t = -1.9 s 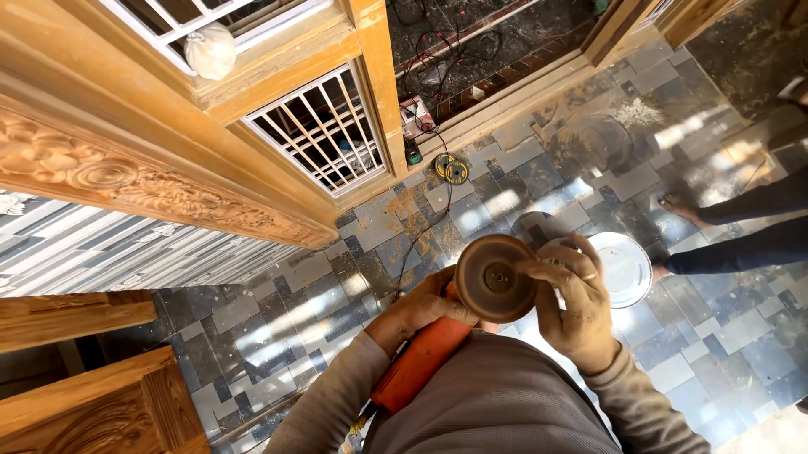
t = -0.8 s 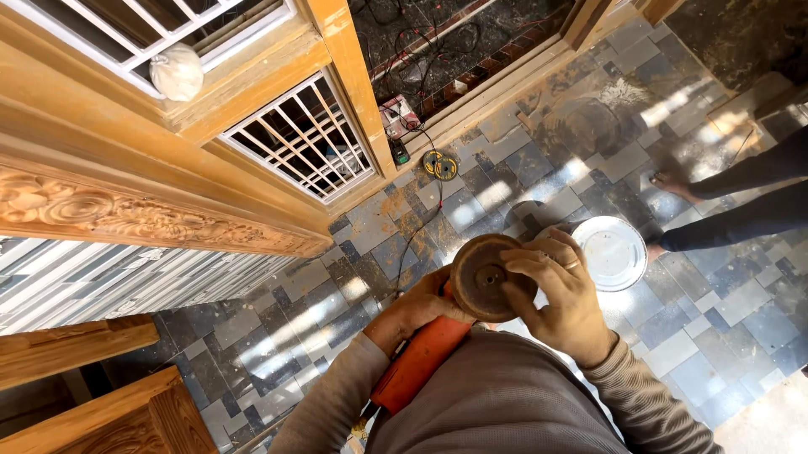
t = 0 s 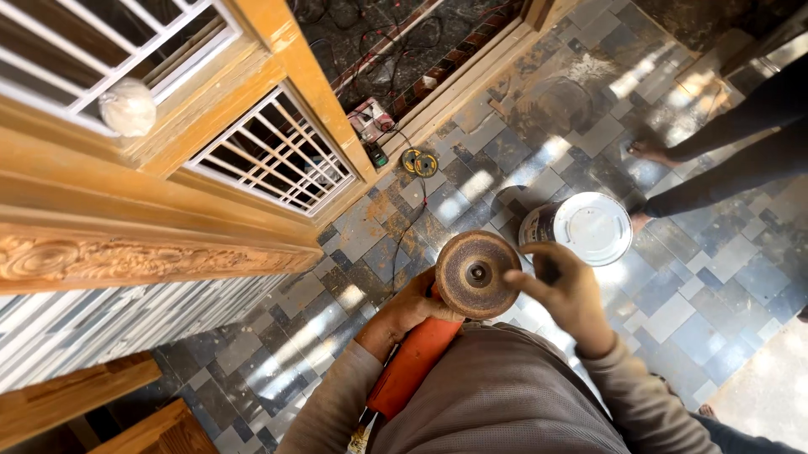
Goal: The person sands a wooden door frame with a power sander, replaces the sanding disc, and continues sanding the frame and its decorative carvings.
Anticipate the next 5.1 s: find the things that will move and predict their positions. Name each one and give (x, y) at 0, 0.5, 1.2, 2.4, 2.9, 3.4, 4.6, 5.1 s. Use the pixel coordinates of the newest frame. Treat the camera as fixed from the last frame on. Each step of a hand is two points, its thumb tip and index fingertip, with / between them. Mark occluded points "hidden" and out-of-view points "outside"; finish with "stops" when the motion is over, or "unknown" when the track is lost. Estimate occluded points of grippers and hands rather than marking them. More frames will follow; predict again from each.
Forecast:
orange angle grinder: (431, 338) (432, 338) (432, 337) hidden hidden (440, 310) hidden (430, 331)
worn brown sanding disc: (478, 274) (479, 274) (480, 275) hidden (614, 20) stops
right hand: (516, 274)/(525, 253) (489, 279)/(513, 242) (492, 275)/(516, 241) (707, 205)/(690, 205) (790, 170)/(770, 173) (753, 191)/(735, 187) (567, 246)/(557, 243) (606, 253)/(603, 256)

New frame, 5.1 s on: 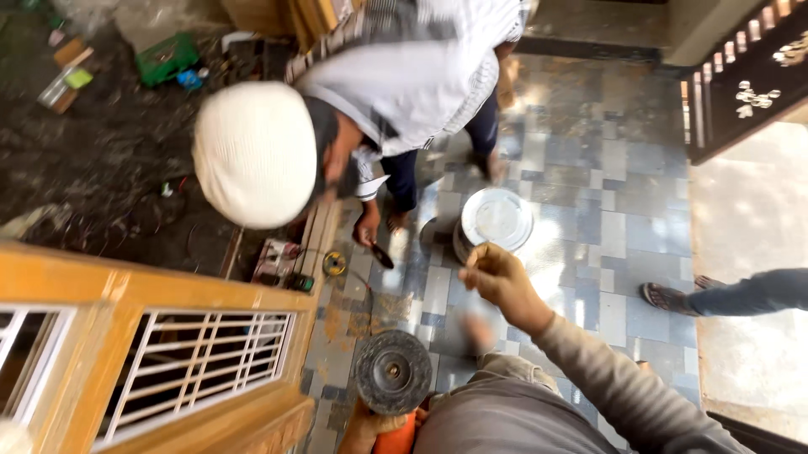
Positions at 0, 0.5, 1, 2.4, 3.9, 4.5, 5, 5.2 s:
orange angle grinder: (395, 426) (392, 418) (397, 419) (398, 436) (398, 444) (401, 451) stops
dark maroon sanding disc with yellow label: (381, 256) (381, 256) hidden (407, 350) (398, 362) stops
left hand: (400, 409)/(395, 370) (402, 394)/(397, 356) (410, 401)/(415, 371) (414, 402)/(408, 354) (411, 409)/(401, 355) (416, 413)/(402, 357) stops
right hand: (465, 271)/(466, 273) outside (467, 203)/(485, 187) (434, 340)/(427, 315) (410, 387)/(381, 359) (409, 383)/(380, 365) (414, 381)/(379, 364) (415, 387)/(389, 364)

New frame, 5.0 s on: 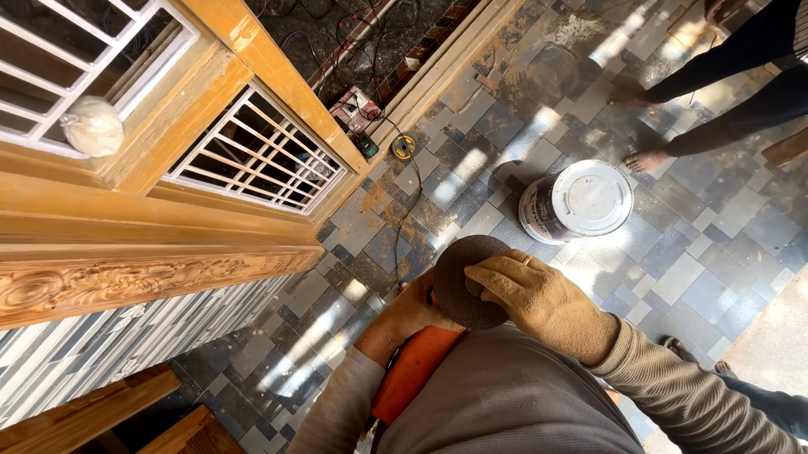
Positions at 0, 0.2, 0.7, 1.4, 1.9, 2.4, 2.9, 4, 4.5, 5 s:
orange angle grinder: (429, 347) (431, 347) (432, 346) (432, 345) (433, 345) (431, 344) (434, 343) (415, 296) (403, 272) (408, 261)
dark maroon sanding disc with yellow label: (477, 281) (478, 283) (481, 279) (483, 280) (481, 280) (477, 275) (480, 275) (497, 266) (502, 268) (508, 256)
left hand: (467, 329)/(463, 269) (468, 328)/(465, 271) (469, 328)/(466, 271) (470, 327)/(464, 270) (469, 327)/(464, 267) (471, 321)/(461, 264) (471, 318)/(461, 266) (453, 292)/(440, 238) (460, 271)/(463, 269) (463, 255)/(473, 251)
right hand: (491, 302)/(470, 269) (484, 307)/(475, 273) (460, 307)/(496, 279) (479, 302)/(505, 286) (490, 299)/(483, 270) (487, 289)/(477, 266) (469, 285)/(500, 280) (516, 269)/(525, 215) (509, 286)/(522, 213) (499, 296)/(506, 217)

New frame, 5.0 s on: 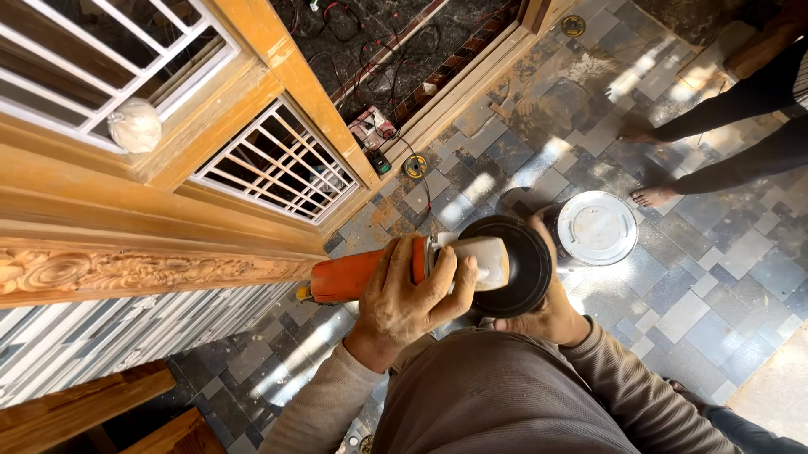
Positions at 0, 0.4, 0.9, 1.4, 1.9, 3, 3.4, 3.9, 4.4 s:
dark maroon sanding disc with yellow label: (506, 266) (522, 259) (530, 263) (518, 263) (509, 235) (513, 248) (513, 252) (511, 252) (522, 245)
left hand: (463, 264)/(473, 257) (476, 258)/(481, 238) (495, 291)/(486, 249) (473, 266)/(478, 251) (459, 251)/(458, 221) (463, 262)/(472, 235) (491, 283)/(476, 242) (460, 256)/(471, 239) (471, 255)/(474, 227)
right hand: (496, 306)/(506, 230) (488, 319)/(560, 208) (518, 329)/(546, 204) (567, 290)/(505, 226) (505, 314)/(597, 229) (748, 352)/(742, 226) (788, 255)/(738, 141) (743, 254)/(687, 147) (496, 315)/(573, 212)

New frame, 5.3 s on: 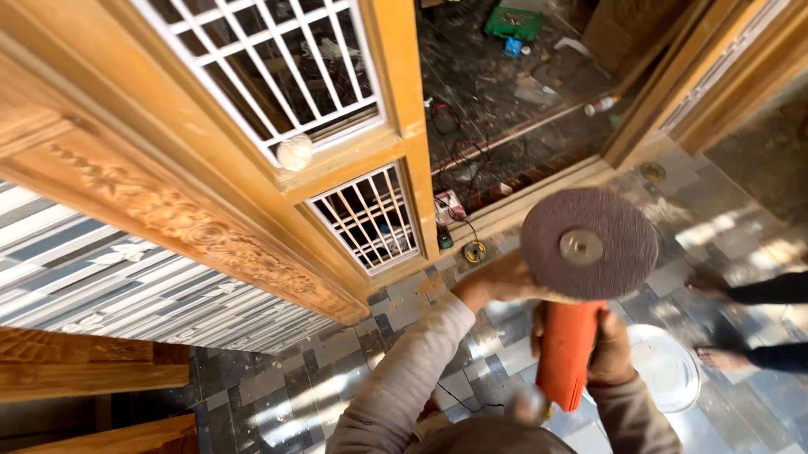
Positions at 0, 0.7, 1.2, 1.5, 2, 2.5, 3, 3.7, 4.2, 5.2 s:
orange angle grinder: (572, 322) (599, 274) (597, 274) (599, 282) (587, 285) (551, 284) (527, 281) (510, 272) (510, 271) (524, 315)
dark maroon sanding disc with yellow label: (588, 243) (610, 191) (614, 194) (628, 206) (602, 206) (557, 208) (522, 212) (483, 206) (485, 206) (563, 249)
round metal lock nut: (581, 247) (602, 227) (617, 213) (625, 205) (597, 206) hidden hidden hidden hidden (557, 250)
left hand: (566, 296)/(573, 259) (551, 344)/(574, 297) (537, 336)/(560, 307) (566, 381)/(579, 328) (570, 366)/(543, 297) (537, 351)/(519, 299) (510, 344)/(497, 292) (523, 344)/(509, 288) (527, 344)/(510, 286) (515, 293)/(530, 251)
right hand: (608, 320)/(545, 303) (612, 251)/(585, 248) (609, 259)/(583, 245) (627, 276)/(587, 254) (610, 276)/(577, 258) (560, 276)/(542, 271) (529, 274)/(526, 260) (484, 280)/(518, 259) (482, 281)/(516, 262) (507, 269)/(525, 249)

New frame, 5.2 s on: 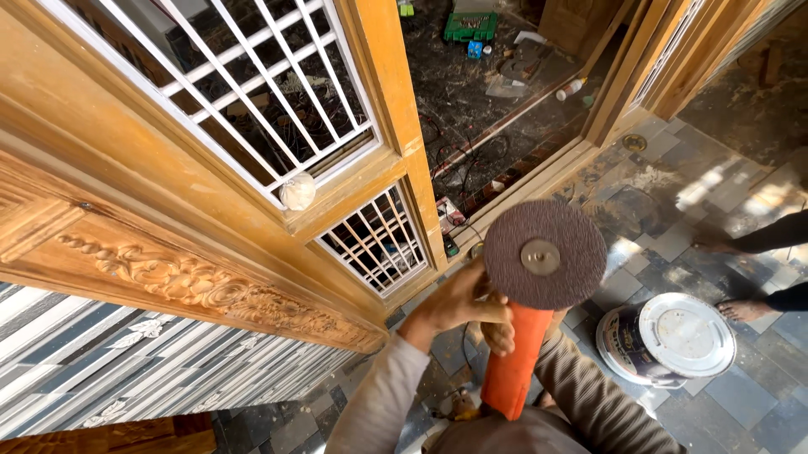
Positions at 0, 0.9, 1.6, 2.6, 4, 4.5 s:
orange angle grinder: (523, 328) (491, 283) (487, 282) (503, 317) (502, 266) (467, 239)
dark maroon sanding disc with yellow label: (544, 255) (539, 280) (534, 280) (518, 254) (502, 203) (480, 188)
round metal lock nut: (539, 257) hidden hidden (514, 257) hidden hidden
left hand: (507, 309)/(513, 264) (512, 294)/(480, 242) (506, 299)/(485, 245) (510, 292)/(482, 235) unknown
right hand: (498, 285)/(510, 261) (566, 257)/(532, 255) (536, 320)/(563, 232) (520, 325)/(489, 311) (502, 259)/(504, 249) (474, 224)/(481, 225)

